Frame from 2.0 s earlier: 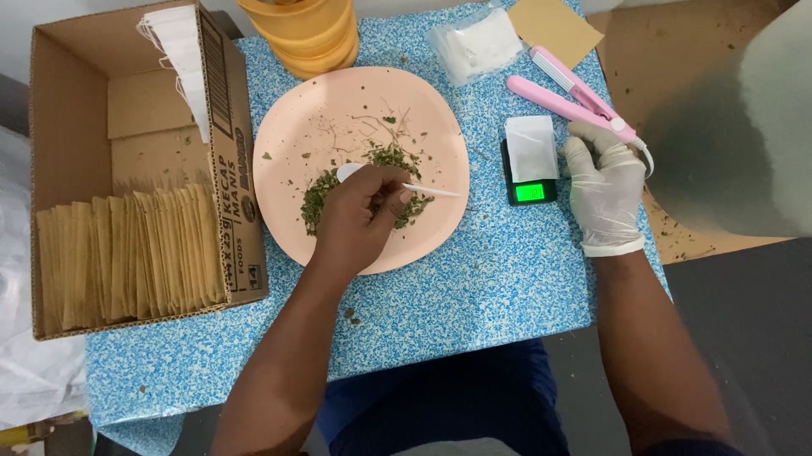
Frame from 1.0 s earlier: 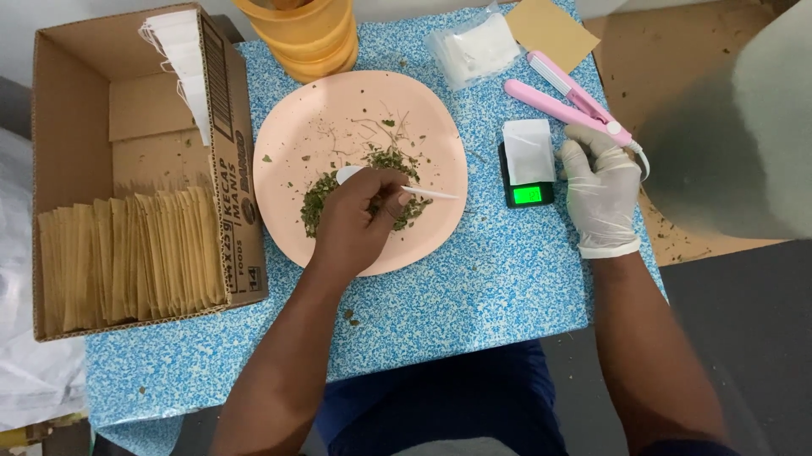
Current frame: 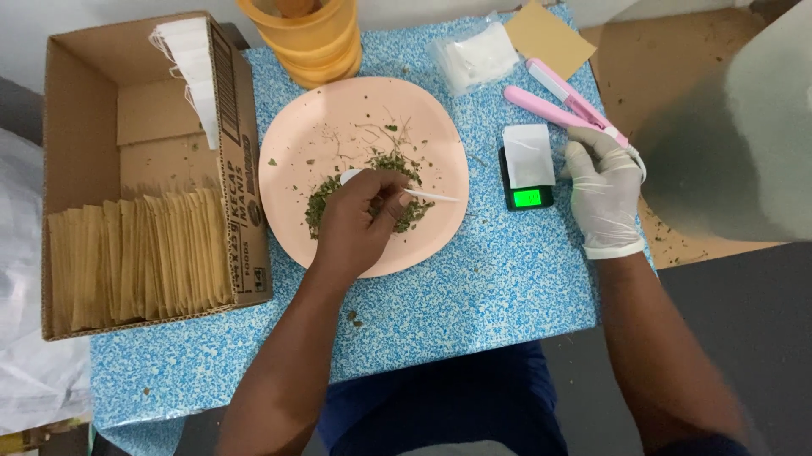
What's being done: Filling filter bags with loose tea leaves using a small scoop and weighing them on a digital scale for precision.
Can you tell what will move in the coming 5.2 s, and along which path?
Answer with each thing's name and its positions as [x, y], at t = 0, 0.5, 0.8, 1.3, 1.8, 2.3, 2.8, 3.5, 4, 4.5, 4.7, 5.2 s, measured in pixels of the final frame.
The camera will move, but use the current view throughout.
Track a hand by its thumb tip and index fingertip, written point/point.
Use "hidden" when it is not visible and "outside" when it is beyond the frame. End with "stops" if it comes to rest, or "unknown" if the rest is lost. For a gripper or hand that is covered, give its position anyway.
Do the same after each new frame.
white filter bag: [529, 156] [526, 158] [528, 157] [512, 152] [409, 185] [366, 166] [356, 163] [361, 164] [365, 167] [378, 172] stops
left hand: [400, 192]/[403, 179] [392, 190]/[395, 175] [390, 191]/[393, 173] [392, 192]/[393, 171] [400, 202]/[397, 174] [344, 165]/[346, 159] [336, 162]/[339, 155] [343, 162]/[344, 155] [348, 164]/[347, 155] [359, 169]/[362, 167] stops
right hand: [570, 146]/[570, 132] [531, 126]/[516, 106] [530, 125]/[520, 121] [526, 123]/[520, 137] [412, 158]/[414, 167] [511, 147]/[506, 134] [552, 168]/[535, 157] [541, 161]/[528, 165] [539, 160]/[526, 166] [573, 168]/[565, 140] [503, 175]/[513, 142] [399, 199]/[412, 143]

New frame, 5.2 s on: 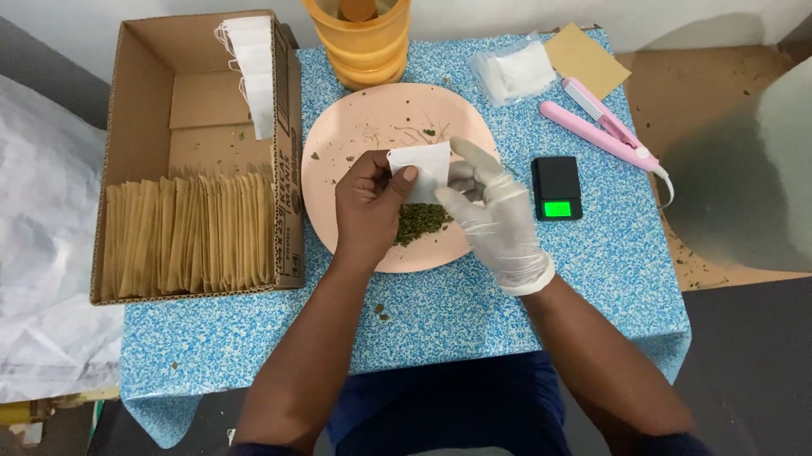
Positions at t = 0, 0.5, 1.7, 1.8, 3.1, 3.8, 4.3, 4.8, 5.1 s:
white filter bag: [421, 171] [465, 153] [560, 168] stops
right hand: [438, 197]/[455, 144] [476, 174]/[498, 122] [588, 173]/[598, 138] [599, 162]/[605, 142] [608, 162]/[613, 143] [608, 163]/[613, 143] [607, 163]/[613, 143] [603, 162]/[610, 143] [584, 166]/[595, 148]

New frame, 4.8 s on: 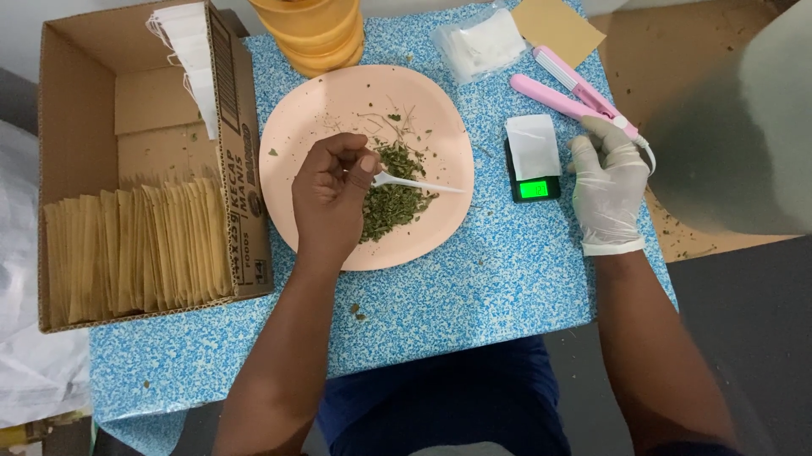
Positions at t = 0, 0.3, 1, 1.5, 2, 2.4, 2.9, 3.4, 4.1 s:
white filter bag: [533, 147] [532, 147] [544, 142] [435, 140] [325, 141] [320, 145] stops
white plastic spoon: [405, 182] [405, 182] [405, 182] [405, 182] [389, 180] [400, 176] [417, 144] [416, 142] [416, 157]
left hand: [363, 158]/[362, 140] [363, 159]/[362, 141] [334, 151]/[331, 130] [361, 156]/[349, 121] [304, 141]/[305, 131] [295, 142]/[289, 131] [299, 142]/[292, 125] [294, 142]/[289, 123] [292, 142]/[288, 120]
right hand: [576, 137]/[582, 116] [557, 143]/[568, 121] [570, 148]/[577, 119] [455, 148]/[475, 112] [395, 169]/[397, 145] [424, 186]/[426, 177] [442, 146]/[433, 130] [423, 129]/[439, 128] [438, 143]/[416, 148]

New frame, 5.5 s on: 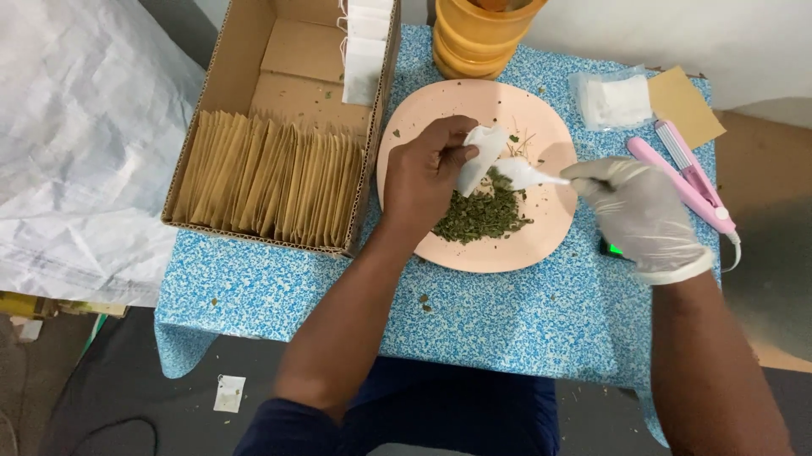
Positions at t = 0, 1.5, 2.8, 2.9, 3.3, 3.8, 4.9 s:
white filter bag: [480, 158] [501, 191] [489, 162] [482, 155] [447, 151] [485, 167] [491, 139]
white plastic spoon: [538, 177] [562, 167] [557, 138] [576, 119] [502, 186] hidden [527, 197]
left hand: [470, 151]/[470, 125] [497, 178]/[515, 150] [492, 189]/[491, 120] [502, 174]/[480, 114] [469, 138]/[488, 129] [497, 170]/[465, 100] [490, 157]/[491, 133]
right hand: [574, 184]/[562, 172] [610, 163]/[586, 157] [652, 154]/[607, 131] [629, 132]/[628, 111] [525, 200]/[524, 189] [487, 188]/[493, 170] [686, 229]/[654, 215]

